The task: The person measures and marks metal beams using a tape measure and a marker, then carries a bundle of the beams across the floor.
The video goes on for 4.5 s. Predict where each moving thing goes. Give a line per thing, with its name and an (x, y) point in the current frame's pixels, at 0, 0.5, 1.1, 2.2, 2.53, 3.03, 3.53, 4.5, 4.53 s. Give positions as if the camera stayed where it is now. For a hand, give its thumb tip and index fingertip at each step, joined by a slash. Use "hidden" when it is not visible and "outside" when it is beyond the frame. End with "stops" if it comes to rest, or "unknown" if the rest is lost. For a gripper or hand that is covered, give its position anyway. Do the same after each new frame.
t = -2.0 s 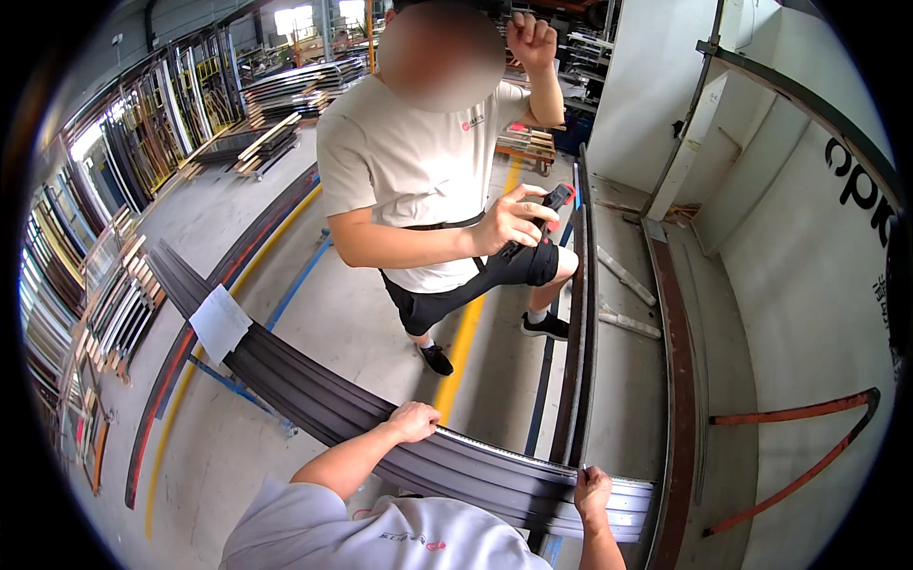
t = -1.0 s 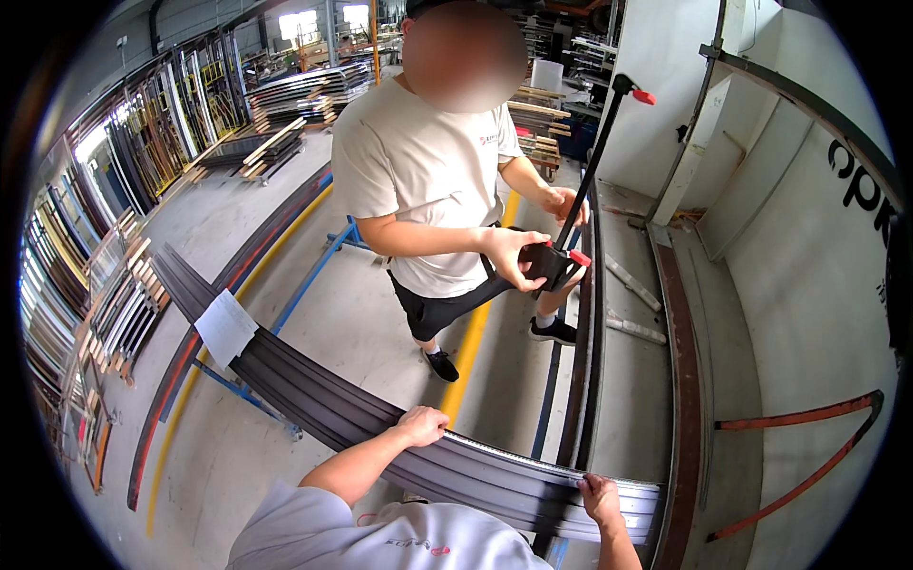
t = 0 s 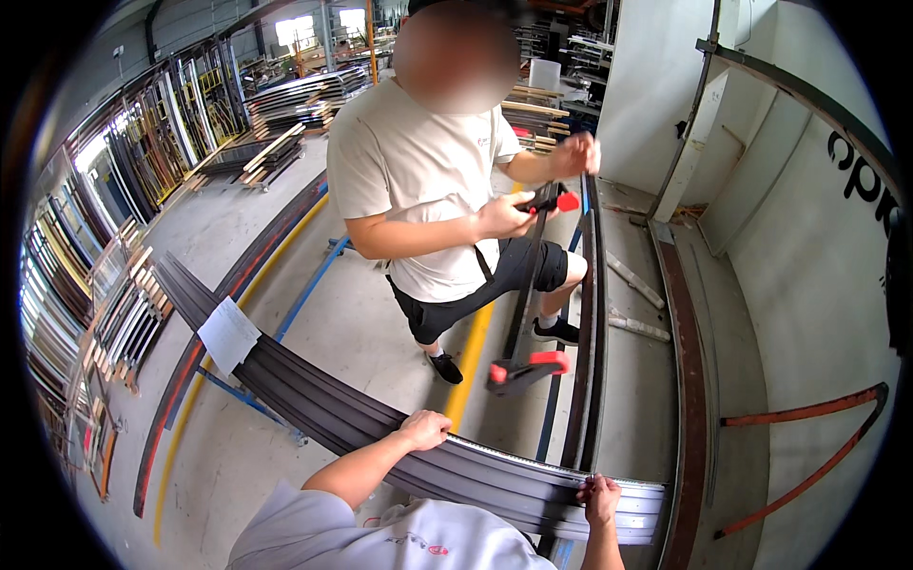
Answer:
blue tape measure: hidden hidden hidden hidden hidden (421, 439) (423, 560) hidden hidden
left hand: (444, 434)/(443, 432) (445, 433)/(444, 432) (445, 433)/(445, 431) (437, 434)/(436, 431) (441, 436)/(439, 432) (446, 429)/(447, 426) (460, 569)/(468, 569) unknown
right hand: (598, 473)/(591, 482) (598, 472)/(590, 476) (590, 484)/(597, 476) (586, 478)/(583, 479) (593, 474)/(585, 477) (619, 491)/(608, 493) outside unknown

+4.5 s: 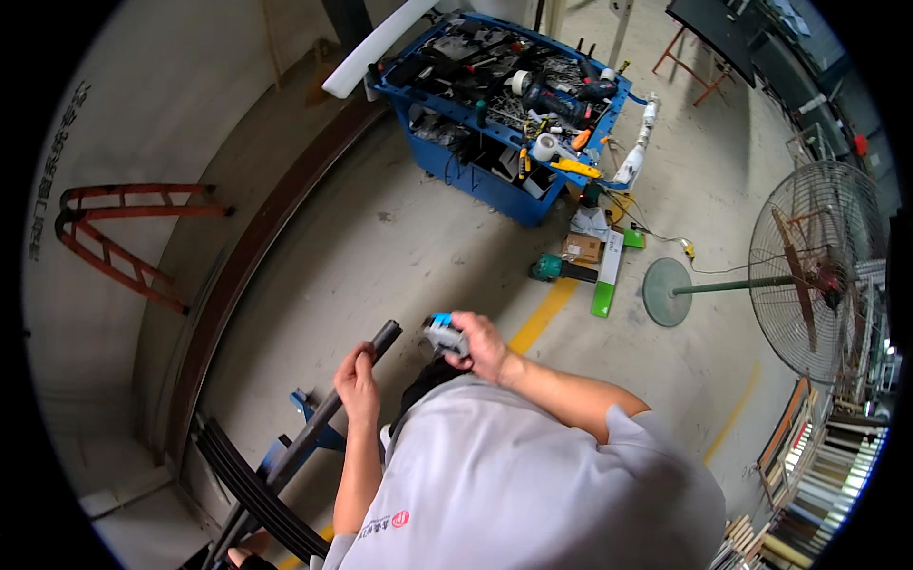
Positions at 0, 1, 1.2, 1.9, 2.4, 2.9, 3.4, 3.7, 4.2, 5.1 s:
black bar clamp with red pads: hidden (481, 59) (469, 69) (346, 17) (183, 211) (152, 314) (112, 323) (86, 314) (54, 314) hidden
left hand: (362, 355)/(371, 349) (415, 308)/(415, 313) (399, 262)/(398, 264) (328, 109)/(318, 108) (190, 234)/(184, 238) (145, 330)/(145, 333) (110, 336)/(107, 339) (91, 325)/(85, 324) (53, 324)/(49, 327) (70, 300)/(64, 293)
right hand: (457, 314)/(439, 336) (480, 91)/(473, 72) (462, 90)/(445, 68) (361, 22)/outside (193, 163)/(191, 169) (183, 263)/(154, 290) (134, 288)/(116, 300) (104, 273)/(88, 287) (71, 280)/(62, 288) unknown

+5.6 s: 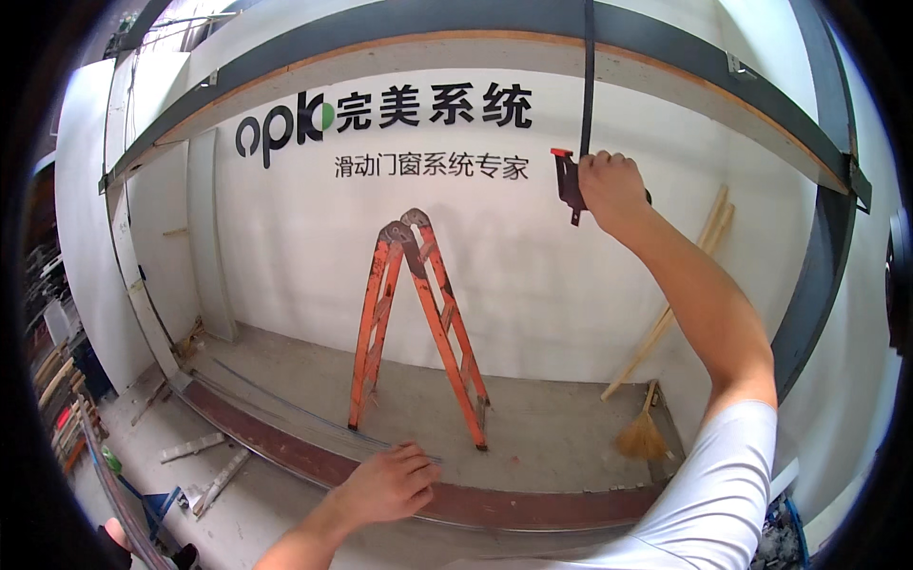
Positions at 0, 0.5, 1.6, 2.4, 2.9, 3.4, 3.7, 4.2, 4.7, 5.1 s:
left hand: (427, 486)/(433, 475) (415, 509)/(417, 499) (389, 535)/(383, 535) outside outside unknown

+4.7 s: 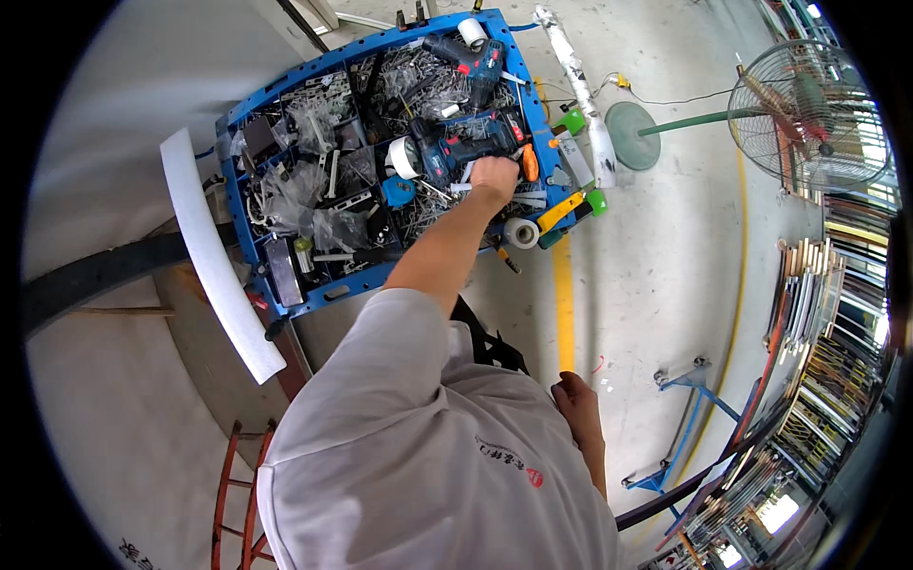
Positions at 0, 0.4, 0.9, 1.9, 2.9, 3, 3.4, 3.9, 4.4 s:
blue tape measure: (398, 191) (398, 191) (402, 189) (652, 322) (718, 437) (716, 443) (699, 461) (674, 516) (676, 511)
white paint marker: hidden (515, 238) (609, 327) (677, 361) (714, 446) (711, 453) (695, 468) (649, 509) (656, 507)
left hand: (506, 178)/(502, 177) (499, 256)/(496, 249) (406, 203)/(391, 195) (644, 294)/(631, 282) (720, 435)/(708, 438) (717, 442)/(708, 441) (700, 459)/(702, 451) (736, 466)/(731, 465) (718, 464)/(714, 463)
right hand: (554, 388)/(560, 376) (551, 334)/(551, 322) (612, 314)/(602, 309) (669, 366)/(678, 350) (723, 438)/(716, 442) (719, 445)/(713, 448) (701, 464)/(698, 461) (655, 503)/(650, 505) (658, 505)/(655, 508)

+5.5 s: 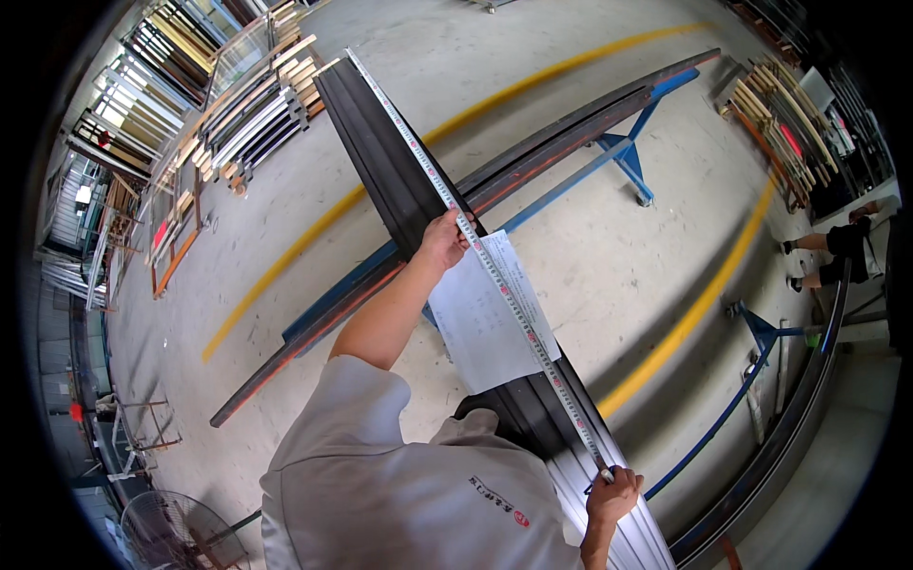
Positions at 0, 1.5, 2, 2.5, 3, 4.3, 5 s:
blue tape measure: (609, 479) (614, 470) (642, 522) (654, 539) (659, 552) (658, 557) (661, 560)
white paint marker: (628, 477) (624, 463) (646, 518) (658, 536) (664, 549) outside outside
left hand: (457, 207)/(469, 217) (431, 214)/(435, 222) (576, 457)/(573, 463) (643, 533)/(638, 539) (653, 547)/(646, 552) (657, 542)/(652, 548) (657, 545)/(654, 551)
right hand: (608, 474)/(611, 475) (611, 476)/(617, 477) (642, 519)/(647, 519) (655, 539)/(658, 540) (661, 551)/(665, 551) outside outside

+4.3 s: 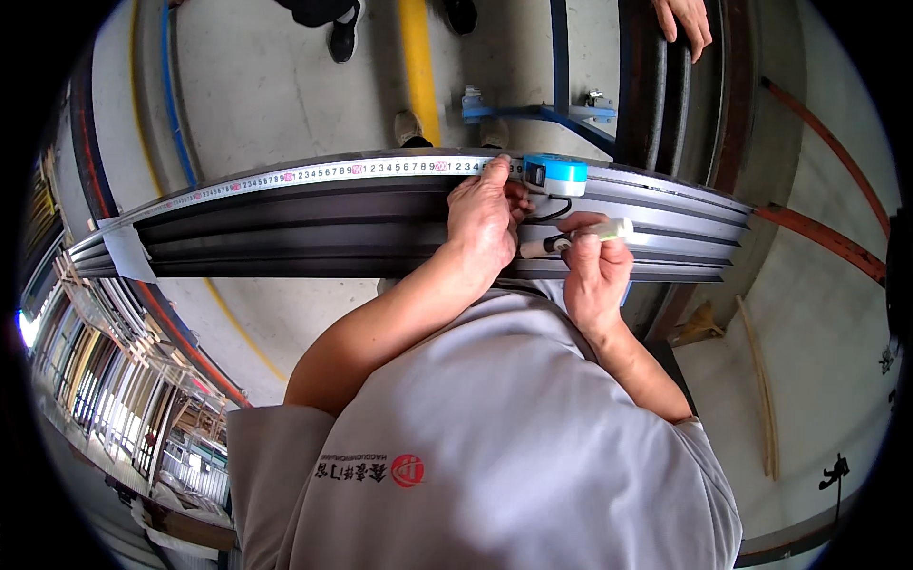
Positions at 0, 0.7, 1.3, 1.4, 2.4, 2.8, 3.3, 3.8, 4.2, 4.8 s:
blue tape measure: (553, 175) (557, 181) (558, 179) (558, 179) (561, 188) stops
white paint marker: (579, 238) (591, 280) (459, 90) (460, 94) (457, 108) (455, 107) (457, 109) (467, 104) (460, 109) (461, 109)
white marker cap: (532, 249) (525, 229) stops
left hand: (501, 154)/(509, 169) (502, 159)/(506, 175) (503, 156)/(508, 181) (503, 156)/(509, 182) (508, 162)/(512, 184) (505, 161)/(509, 191) (507, 161)/(510, 192) (507, 164)/(513, 194) (507, 169)/(513, 188) (513, 160)/(522, 179)
right hand: (575, 230)/(555, 230) (591, 284)/(588, 257) (444, 98)/(450, 113) (443, 103)/(450, 116) (442, 122)/(449, 131) (443, 121)/(447, 131) (440, 121)/(446, 130) (448, 115)/(454, 125) (445, 122)/(450, 129) (443, 122)/(450, 130)

